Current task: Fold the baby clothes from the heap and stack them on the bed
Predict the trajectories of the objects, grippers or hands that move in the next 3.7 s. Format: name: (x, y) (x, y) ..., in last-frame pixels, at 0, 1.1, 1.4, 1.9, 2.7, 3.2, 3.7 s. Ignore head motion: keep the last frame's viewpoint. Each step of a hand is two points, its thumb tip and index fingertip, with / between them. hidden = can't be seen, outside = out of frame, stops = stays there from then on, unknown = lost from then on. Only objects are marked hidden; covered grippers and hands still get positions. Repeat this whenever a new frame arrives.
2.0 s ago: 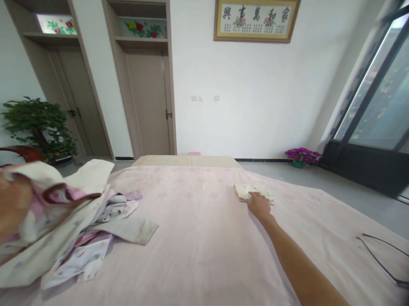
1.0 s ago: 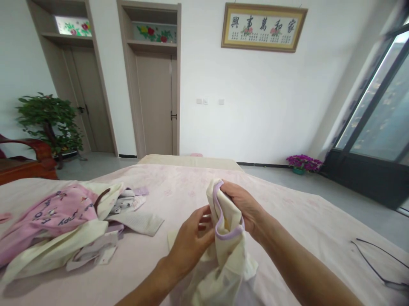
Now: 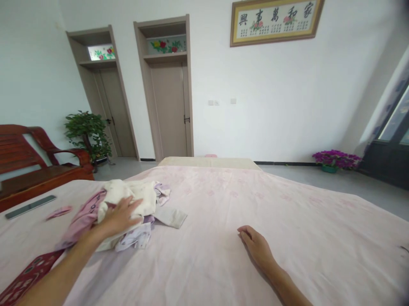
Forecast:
cream baby shirt with purple collar: (128, 200) (127, 200) (129, 204) (129, 204) (129, 204) (129, 204) (139, 199)
heap of pink, cream and grey baby clothes: (109, 217) (97, 217) (100, 216) stops
left hand: (139, 215)/(140, 200) (139, 217)/(147, 200) (155, 247)/(163, 235) (150, 241)/(153, 231) (150, 240)/(153, 230) (140, 224)/(143, 215) (158, 218)/(159, 214)

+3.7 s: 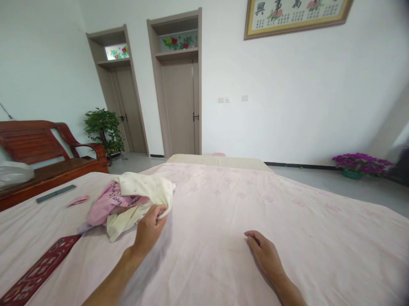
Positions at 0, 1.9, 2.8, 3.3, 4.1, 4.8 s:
cream baby shirt with purple collar: (147, 194) (235, 211) (229, 232) (233, 231) (233, 233) (232, 236)
left hand: (164, 214)/(165, 210) (131, 167)/(141, 167) (198, 190)/(199, 184) (225, 207)/(221, 197) unknown
right hand: (250, 237)/(246, 236) (329, 187)/(318, 194) (259, 192)/(261, 202) (275, 202)/(277, 210) (307, 217)/(308, 216) (285, 222)/(286, 212)

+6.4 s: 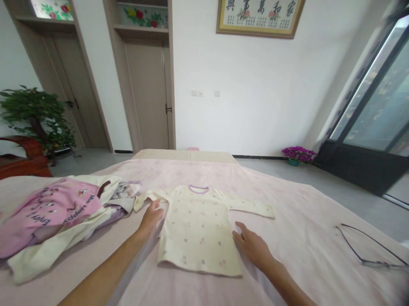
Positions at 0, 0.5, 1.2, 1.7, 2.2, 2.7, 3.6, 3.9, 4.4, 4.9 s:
heap of pink, cream and grey baby clothes: (67, 217) (67, 217) (67, 217) (50, 217) (65, 206) stops
left hand: (163, 209)/(161, 200) (159, 242)/(164, 225) (150, 219)/(157, 206) (114, 200)/(121, 193) (138, 200)/(131, 199) (129, 196)/(130, 189) (145, 196)/(144, 189) (169, 190)/(170, 187) (193, 194)/(190, 187) (190, 192)/(190, 186)
right hand: (237, 233)/(236, 224) (236, 251)/(229, 238) (206, 218)/(209, 206) (205, 218)/(209, 207) (206, 217)/(208, 207) (206, 217)/(208, 206) (205, 218)/(208, 206) (215, 202)/(213, 204) (213, 188)/(215, 189) (201, 204)/(201, 194)

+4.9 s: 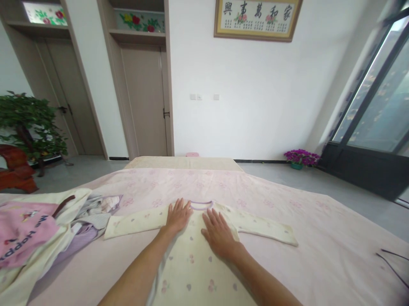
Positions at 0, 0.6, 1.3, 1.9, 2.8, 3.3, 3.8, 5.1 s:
left hand: (191, 210)/(190, 202) (190, 205)/(190, 199) outside/(203, 266) outside/(198, 286) outside/(201, 274) outside/(201, 273) (174, 220)/(176, 211) (126, 219)/(125, 210)
right hand: (204, 229)/(204, 213) (209, 228)/(209, 214) (195, 250)/(191, 230) (210, 300)/(203, 265) (231, 228)/(224, 219) (250, 222)/(248, 212) (277, 236)/(268, 225) (280, 236)/(269, 225)

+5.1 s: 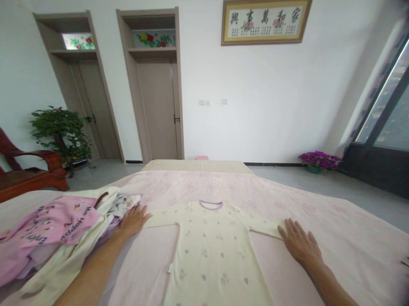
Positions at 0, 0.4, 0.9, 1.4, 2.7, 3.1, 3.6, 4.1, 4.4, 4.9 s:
cream baby shirt with purple collar: (213, 250) (213, 255) (211, 259) (211, 259) (225, 259) (221, 256) (219, 254) (220, 255) (219, 258) (220, 258)
left hand: (147, 215)/(145, 207) (141, 214)/(140, 213) (183, 221)/(182, 220) (165, 279)/(162, 284) outside/(196, 303) outside outside outside outside outside
right hand: (291, 238)/(280, 227) (290, 237)/(283, 227) (218, 227)/(214, 221) (201, 220)/(201, 219) (239, 213)/(239, 207) (211, 232)/(209, 226) (201, 230)/(200, 219) (202, 232)/(200, 221) (195, 244)/(192, 228) (195, 272)/(192, 248)

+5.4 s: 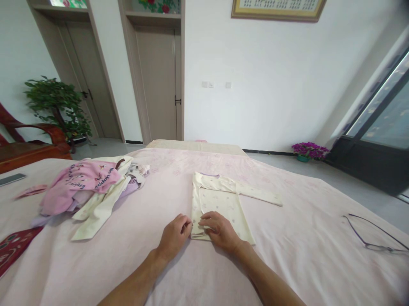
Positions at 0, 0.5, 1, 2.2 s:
left hand: (190, 225)/(191, 229) (190, 238)/(193, 235) (187, 238)/(193, 238) (205, 203)/(201, 191)
right hand: (210, 230)/(199, 225) (207, 233)/(202, 234) (210, 236)/(205, 237) (234, 183)/(236, 184)

